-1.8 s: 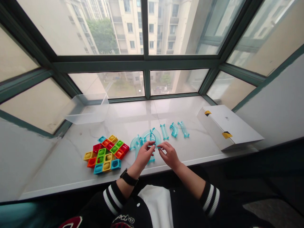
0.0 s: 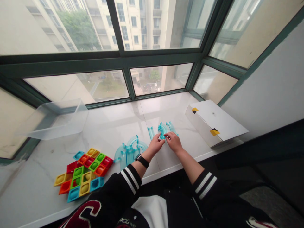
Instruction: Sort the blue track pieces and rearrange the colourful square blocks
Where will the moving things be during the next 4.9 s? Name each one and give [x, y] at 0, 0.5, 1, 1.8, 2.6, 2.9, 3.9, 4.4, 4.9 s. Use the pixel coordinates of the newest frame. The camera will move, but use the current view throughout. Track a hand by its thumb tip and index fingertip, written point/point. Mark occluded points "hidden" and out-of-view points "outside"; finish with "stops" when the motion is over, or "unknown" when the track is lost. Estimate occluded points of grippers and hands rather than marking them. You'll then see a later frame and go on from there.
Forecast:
straight translucent blue track piece: [130, 155] [130, 155] [130, 155] [130, 155] [130, 155] [130, 155] [133, 161] [139, 149] [147, 143]
left hand: [165, 140]/[161, 133] [165, 140]/[161, 132] [165, 139]/[160, 131] [117, 162]/[115, 154] [133, 176]/[133, 166] [131, 174]/[130, 163] [134, 181]/[132, 163] [130, 166]/[135, 160] [144, 163]/[146, 159]
right hand: [166, 137]/[164, 136] [166, 137]/[163, 134] [167, 140]/[166, 133] [166, 146]/[165, 147] [138, 172]/[133, 166] [139, 172]/[133, 167] [137, 166]/[134, 163] [145, 160]/[142, 156] [150, 155]/[147, 151]

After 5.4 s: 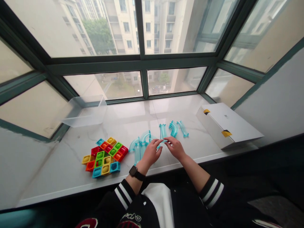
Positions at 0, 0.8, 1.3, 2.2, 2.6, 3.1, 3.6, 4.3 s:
left hand: [162, 147]/[164, 140] [168, 144]/[166, 135] [168, 144]/[166, 136] [169, 144]/[163, 136] [169, 144]/[162, 135] [169, 144]/[162, 136] [163, 144]/[160, 136] [128, 159]/[129, 155]
right hand: [166, 142]/[163, 139] [169, 137]/[166, 135] [168, 137]/[165, 134] [168, 144]/[169, 135] [168, 145]/[168, 136] [168, 144]/[167, 136] [171, 144]/[171, 136] [171, 146]/[169, 144]

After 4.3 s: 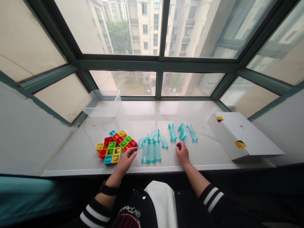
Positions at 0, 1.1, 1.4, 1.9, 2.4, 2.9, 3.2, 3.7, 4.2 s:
long sloped translucent blue track piece: [145, 151] [145, 151] [144, 150] [143, 146] [148, 143] [155, 144] [158, 144] [178, 131] [200, 129]
left hand: [137, 152]/[137, 149] [143, 158]/[143, 151] [144, 160]/[144, 150] [142, 157]/[143, 147] [150, 156]/[149, 146] [156, 160]/[158, 147] [156, 159]/[156, 148] [157, 153]/[160, 152] [172, 161]/[176, 159]
right hand: [178, 147]/[177, 146] [168, 156]/[166, 152] [165, 159]/[162, 153] [165, 159]/[162, 154] [157, 158]/[155, 149] [155, 156]/[154, 148] [161, 152]/[160, 144] [181, 141]/[181, 135] [199, 136]/[199, 135]

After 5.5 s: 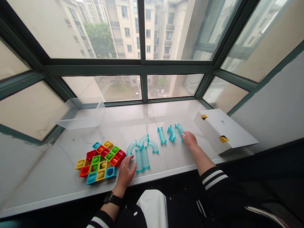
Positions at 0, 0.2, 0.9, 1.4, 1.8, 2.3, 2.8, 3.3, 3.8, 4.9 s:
left hand: [135, 163]/[134, 156] [135, 163]/[134, 156] [135, 163]/[135, 156] [136, 163]/[135, 157] [136, 163]/[135, 157] [136, 163]/[135, 157] [136, 163]/[136, 157] [136, 164]/[136, 157] [135, 163]/[135, 157] [146, 171]/[146, 159]
right hand: [182, 134]/[182, 133] [182, 135]/[182, 133] [183, 139]/[182, 135] [182, 138]/[183, 137] [182, 139]/[183, 137] [182, 138]/[183, 137] [182, 139]/[185, 135] [184, 146]/[183, 142] [162, 161]/[159, 161] [152, 169]/[149, 167]

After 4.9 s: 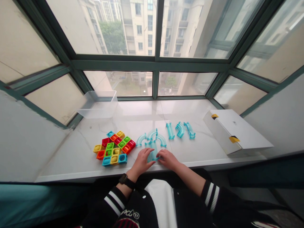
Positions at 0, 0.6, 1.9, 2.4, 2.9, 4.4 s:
straight translucent blue track piece: [154, 150] [159, 147] [165, 134] [169, 130] stops
left hand: [154, 161]/[155, 150] [152, 158]/[154, 148] [166, 158]/[169, 146] [172, 148]/[172, 140] [174, 142]/[173, 136] [173, 142]/[172, 136]
right hand: [160, 160]/[157, 158] [165, 157]/[164, 155] [172, 145]/[169, 141] [175, 139]/[173, 138] [175, 136]/[173, 134] [175, 136]/[172, 134]

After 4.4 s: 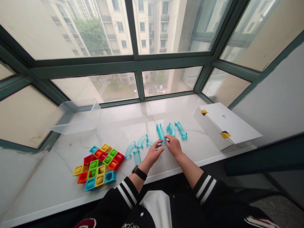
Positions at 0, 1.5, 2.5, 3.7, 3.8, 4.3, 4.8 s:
curved translucent blue track piece: [129, 148] [129, 148] [129, 148] [132, 146] [135, 148] [145, 149] [151, 148]
left hand: [165, 148]/[163, 141] [157, 148]/[157, 141] [127, 156]/[130, 155] [132, 154]/[130, 153] [134, 155]/[131, 154] [147, 159]/[144, 158] [152, 160]/[151, 154]
right hand: [166, 140]/[163, 138] [169, 144]/[167, 137] [164, 157]/[161, 152] [165, 157]/[162, 152] [165, 157]/[162, 152] [151, 165]/[148, 157] [156, 161]/[155, 156]

